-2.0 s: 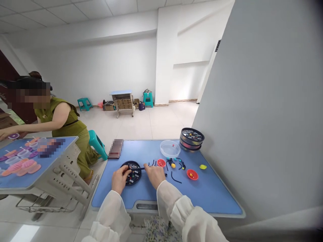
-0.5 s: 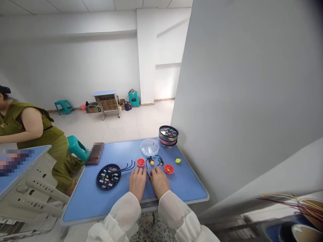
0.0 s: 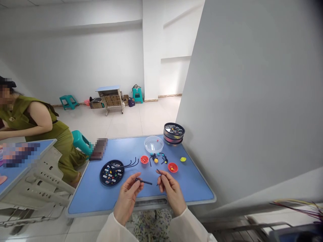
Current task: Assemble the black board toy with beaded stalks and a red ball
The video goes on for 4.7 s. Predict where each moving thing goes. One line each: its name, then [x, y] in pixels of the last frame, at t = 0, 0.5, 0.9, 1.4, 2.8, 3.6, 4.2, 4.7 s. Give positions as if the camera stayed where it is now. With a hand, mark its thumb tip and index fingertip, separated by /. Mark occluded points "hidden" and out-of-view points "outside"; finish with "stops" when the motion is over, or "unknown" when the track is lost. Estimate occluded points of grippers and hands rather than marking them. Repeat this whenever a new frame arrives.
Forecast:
straight black rod: [144, 182] [144, 186] [142, 193] [141, 193] [141, 196] [139, 196] [113, 167] [112, 165]
bent black stalk: [161, 173] [164, 182] [161, 194] [163, 195] [162, 196] [139, 175] [127, 163] [125, 161]
left hand: [140, 179]/[139, 174] [140, 184]/[141, 185] [142, 189]/[140, 190] [144, 191]/[138, 193] [146, 196]/[145, 194] [142, 194]/[142, 195] [109, 169]/[110, 165] [109, 164]/[112, 162]
right hand: [162, 174]/[157, 171] [166, 182]/[159, 178] [157, 193]/[157, 188] [157, 195]/[157, 190] [157, 195]/[159, 195] unknown

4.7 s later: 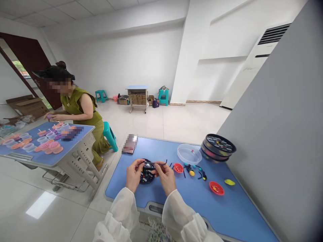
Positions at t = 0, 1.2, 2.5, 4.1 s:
straight black rod: [147, 164] [147, 163] [149, 161] [165, 219]
bent black stalk: [160, 164] [159, 163] [162, 161] [219, 238]
left hand: [144, 162]/[146, 161] [145, 162]/[145, 161] [146, 165]/[145, 158] [168, 219]/[170, 221]
right hand: [155, 163]/[155, 162] [154, 160]/[156, 162] [158, 160]/[157, 159] [215, 228]/outside

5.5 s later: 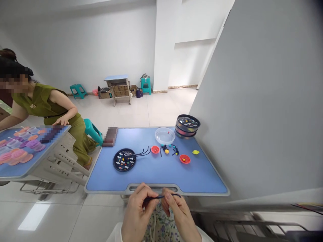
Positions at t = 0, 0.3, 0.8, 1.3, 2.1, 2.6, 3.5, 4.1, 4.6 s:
straight black rod: [151, 198] [153, 196] [150, 191] [145, 187] [128, 152] [128, 151] [129, 157] [129, 156] [130, 155]
bent black stalk: [170, 195] [168, 192] [164, 188] [157, 184] [139, 150] [138, 149] [139, 156] [139, 152] [141, 152]
left hand: [156, 197]/[158, 199] [157, 194]/[159, 199] [153, 190]/[155, 193] [149, 186]/[149, 189] [122, 152]/[125, 149] [125, 153]/[126, 151] [123, 155]/[125, 155] stops
right hand: [166, 190]/[171, 211] [163, 188]/[168, 208] [164, 184]/[166, 197] [153, 184]/[152, 191] [132, 149]/[134, 150] [132, 148]/[133, 148] [138, 158]/[141, 153] [142, 153]/[147, 141] [141, 151]/[145, 140]

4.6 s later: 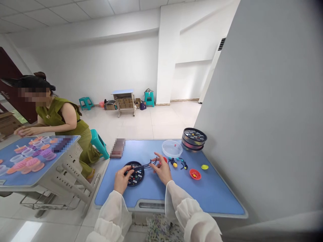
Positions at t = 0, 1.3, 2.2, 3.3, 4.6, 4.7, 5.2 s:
bent black stalk: [169, 163] [198, 184] [207, 192] [185, 198] [184, 204] [184, 204] [182, 202]
left hand: [133, 168]/[133, 167] [174, 162]/[178, 163] [177, 161]/[179, 163] [167, 200]/[168, 198] [168, 203]/[171, 203] stops
right hand: [150, 163]/[153, 152] [198, 186]/[191, 179] [208, 183]/[198, 182] [180, 197]/[181, 197] [179, 202]/[180, 203] [179, 203]/[180, 204] [177, 201]/[176, 200]

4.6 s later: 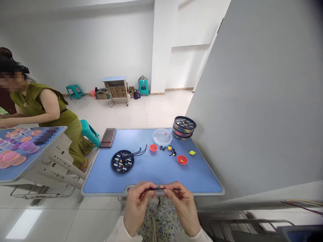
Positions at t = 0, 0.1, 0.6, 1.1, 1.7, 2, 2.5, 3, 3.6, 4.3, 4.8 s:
straight black rod: [152, 189] [152, 189] [152, 188] [152, 192] [149, 194] [137, 175] [121, 152] [121, 155] [127, 157] [129, 157] [133, 156]
bent black stalk: [169, 189] [168, 189] [167, 187] [162, 190] [160, 192] [150, 172] [132, 148] [134, 150] [139, 153] stops
small yellow ball: [170, 148] [170, 148] [170, 148] [170, 148] [170, 148] [170, 148] [170, 148] [170, 148] [170, 148] [168, 149] [159, 160]
left hand: [153, 189]/[157, 189] [153, 189]/[157, 189] [155, 187]/[158, 187] [154, 192]/[157, 191] [151, 193]/[154, 193] [136, 175]/[139, 172] [121, 151]/[122, 150] [122, 154]/[124, 154] [123, 157]/[124, 155] [125, 156]/[124, 155] [137, 162]/[140, 158]
right hand: [164, 188]/[165, 188] [163, 188]/[165, 189] [162, 186]/[162, 185] [164, 186]/[163, 193] [157, 188]/[157, 196] [143, 170]/[142, 176] [128, 156]/[123, 153] [124, 152]/[119, 152] [130, 161]/[125, 159] [171, 149]/[171, 149] [173, 153]/[169, 151]

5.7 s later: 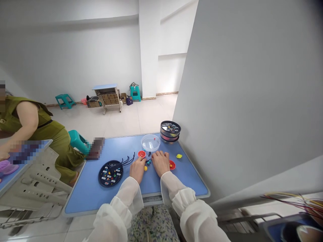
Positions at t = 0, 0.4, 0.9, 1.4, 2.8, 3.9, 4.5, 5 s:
short black connector: [143, 159] [144, 161] [137, 189] [134, 196] [134, 207] [131, 203] [123, 196] [122, 197]
bent black stalk: hidden [155, 158] [153, 182] [145, 192] [147, 207] [139, 198] [131, 192] [130, 194]
left hand: [144, 162]/[147, 161] [143, 163]/[146, 161] [137, 190]/[139, 188] [133, 198]/[136, 195] [133, 208]/[137, 205] [130, 204]/[135, 201] [125, 198]/[127, 191] [123, 198]/[124, 190]
right hand: [153, 155]/[152, 158] [156, 156]/[153, 156] [153, 175]/[151, 178] [145, 190]/[143, 189] [146, 209]/[146, 205] [135, 198]/[139, 201] [130, 190]/[133, 191] [130, 193]/[130, 194]

